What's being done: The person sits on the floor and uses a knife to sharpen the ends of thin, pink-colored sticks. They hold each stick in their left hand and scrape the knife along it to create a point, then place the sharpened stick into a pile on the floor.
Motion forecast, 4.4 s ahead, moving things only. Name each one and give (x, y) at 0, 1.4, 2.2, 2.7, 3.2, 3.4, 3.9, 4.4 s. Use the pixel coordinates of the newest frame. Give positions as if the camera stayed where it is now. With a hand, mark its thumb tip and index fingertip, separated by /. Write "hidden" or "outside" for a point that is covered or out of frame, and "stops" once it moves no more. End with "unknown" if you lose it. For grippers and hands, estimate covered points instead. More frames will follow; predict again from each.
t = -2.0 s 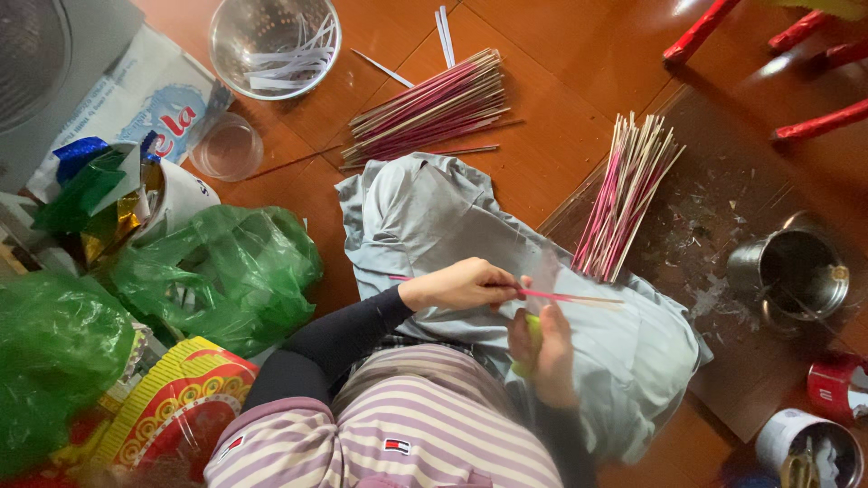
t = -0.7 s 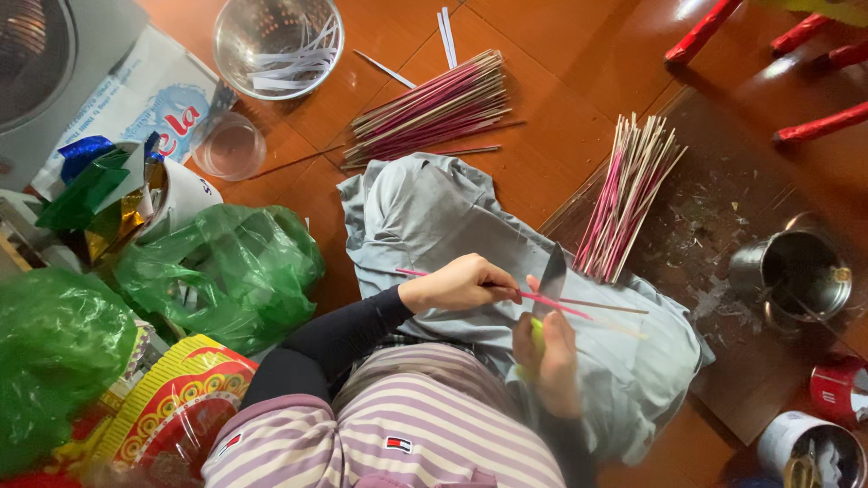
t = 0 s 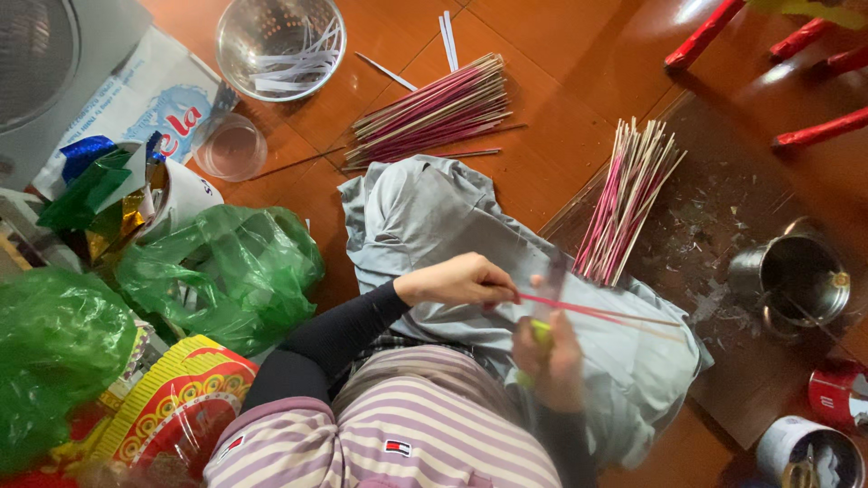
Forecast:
left hand: (509, 298)/(516, 305) (508, 300)/(516, 302) (514, 293)/(512, 293) (509, 295)/(512, 296) (509, 295)/(514, 290) (518, 307)/(520, 304) (510, 268)/(522, 264) (485, 247)/(499, 233)
right hand: (562, 315)/(538, 286) (564, 310)/(529, 279) (547, 309)/(531, 348) (537, 313)/(517, 290) (538, 308)/(516, 309) (538, 301)/(517, 309) (469, 275)/(463, 282) (501, 251)/(499, 248)

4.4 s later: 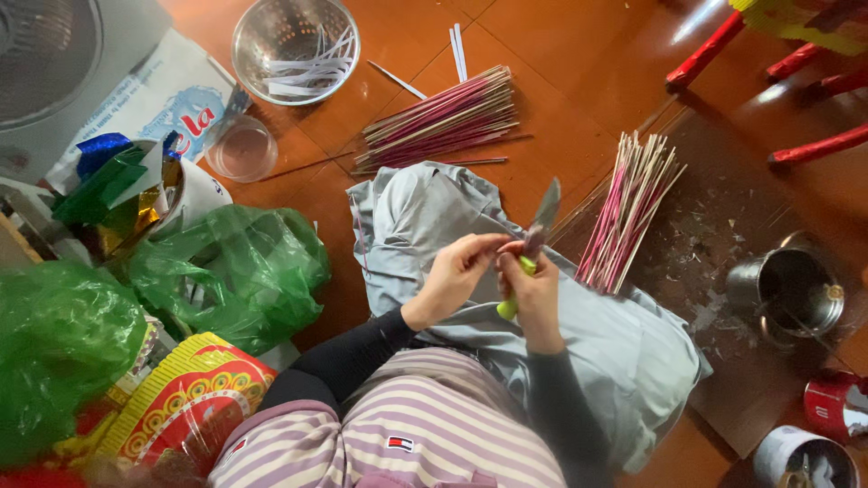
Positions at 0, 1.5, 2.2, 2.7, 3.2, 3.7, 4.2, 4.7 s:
left hand: (491, 252)/(505, 239) (475, 214)/(478, 192) (510, 229)/(526, 215) (518, 241)/(528, 244) (516, 235)/(519, 245) (534, 222)/(539, 231) (536, 218)/(541, 221) (512, 222)/(521, 223)
right hand: (507, 256)/(504, 254) (474, 276)/(471, 267) (566, 273)/(559, 271) (542, 277)/(551, 255) (539, 258)/(540, 254) (549, 249)/(547, 246) (546, 240)/(548, 233) (553, 248)/(552, 239)

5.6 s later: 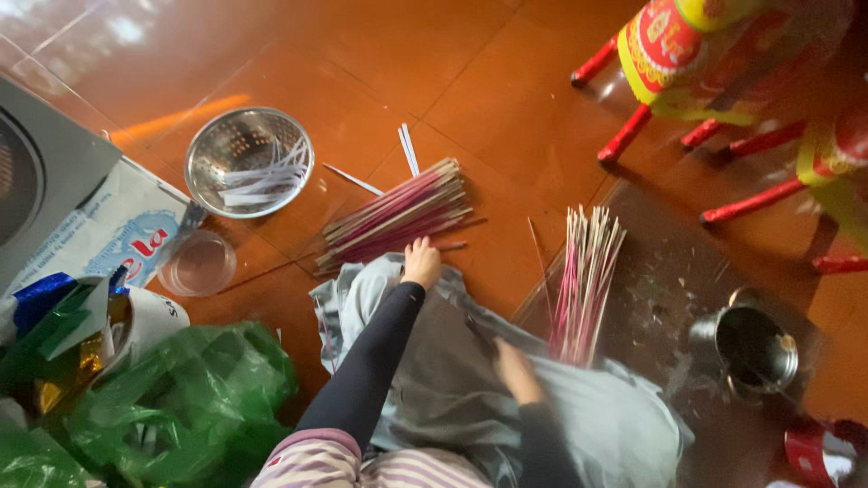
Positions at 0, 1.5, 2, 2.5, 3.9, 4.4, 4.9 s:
left hand: (439, 257)/(437, 253) (444, 261)/(441, 263) (441, 255)/(439, 252) (441, 251)/(438, 255) (447, 276)/(445, 276) (445, 279)/(443, 277) (445, 267)/(441, 267)

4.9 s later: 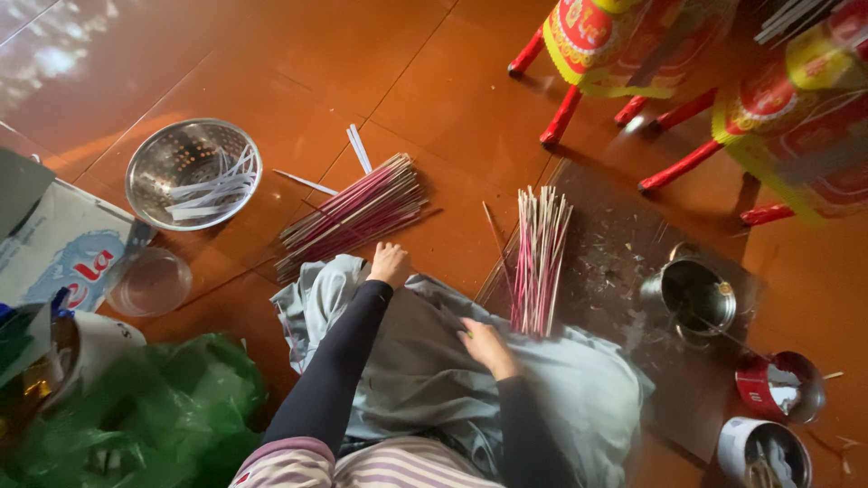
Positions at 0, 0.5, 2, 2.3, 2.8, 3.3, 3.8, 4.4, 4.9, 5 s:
left hand: (410, 262)/(406, 262) (390, 248)/(391, 251) (435, 304)/(448, 296) (411, 268)/(413, 259) (355, 204)/(363, 189) (388, 228)/(392, 215) (412, 246)/(411, 237) (433, 256)/(434, 247) stops
right hand: (458, 332)/(459, 318) (473, 314)/(482, 300) (481, 309)/(479, 311) (505, 300)/(504, 300) (492, 307)/(494, 306) (497, 305)/(495, 292) (493, 304)/(488, 293) (490, 305)/(485, 294) stops

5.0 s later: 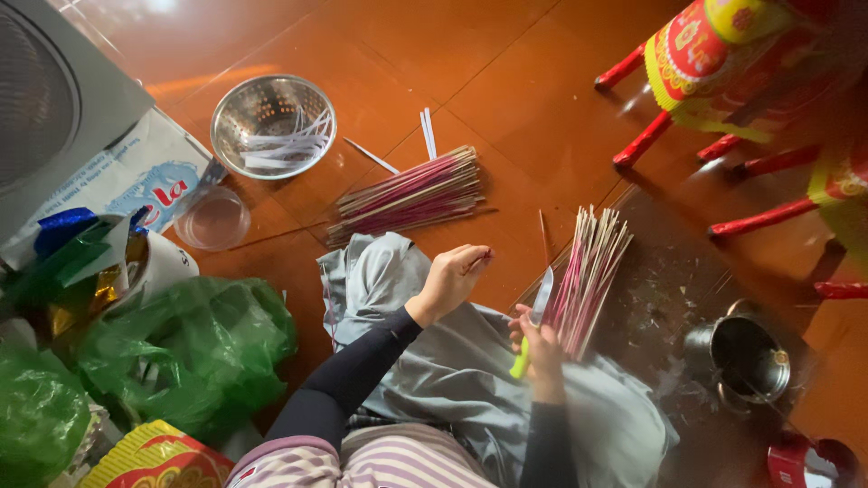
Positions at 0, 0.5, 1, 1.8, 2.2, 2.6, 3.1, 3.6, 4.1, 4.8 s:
left hand: (488, 259)/(490, 251) (486, 258)/(491, 246) (490, 266)/(495, 258) (508, 270)/(511, 262) (510, 276)/(515, 266) (514, 273)/(520, 265) (506, 275)/(520, 266) (512, 281)/(517, 270) stops
right hand: (524, 318)/(519, 310) (522, 318)/(515, 312) (526, 316)/(520, 306) (548, 319)/(523, 305) (530, 319)/(523, 289) (535, 313)/(530, 282) stops

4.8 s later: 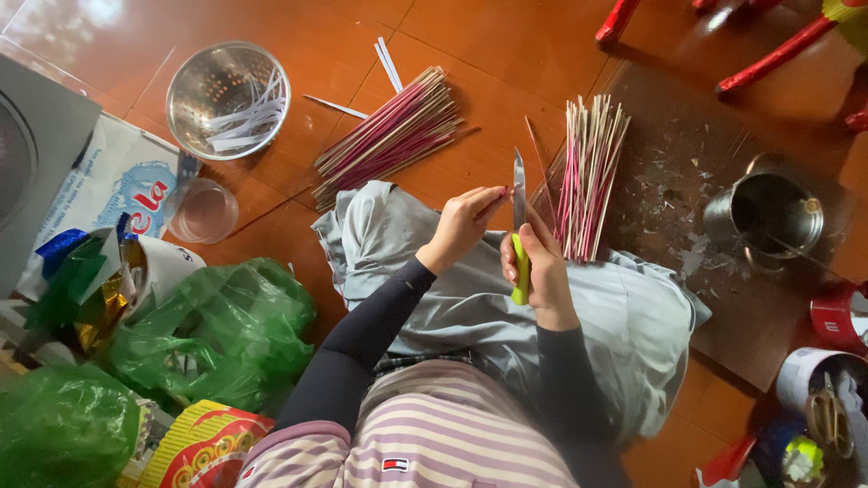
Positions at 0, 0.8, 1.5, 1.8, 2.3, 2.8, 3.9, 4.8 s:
left hand: (501, 200)/(503, 190) (501, 211)/(502, 200) (502, 211)/(504, 199) (503, 213)/(505, 201) (503, 215)/(510, 196) (505, 218)/(509, 204) (511, 229)/(518, 205) (516, 208)/(521, 220)
right hand: (526, 225)/(515, 197) (517, 229)/(510, 197) (524, 227)/(511, 198) (524, 227)/(510, 200) (525, 232)/(521, 202) (526, 236)/(522, 206) (531, 233)/(521, 219) (527, 224)/(520, 204)

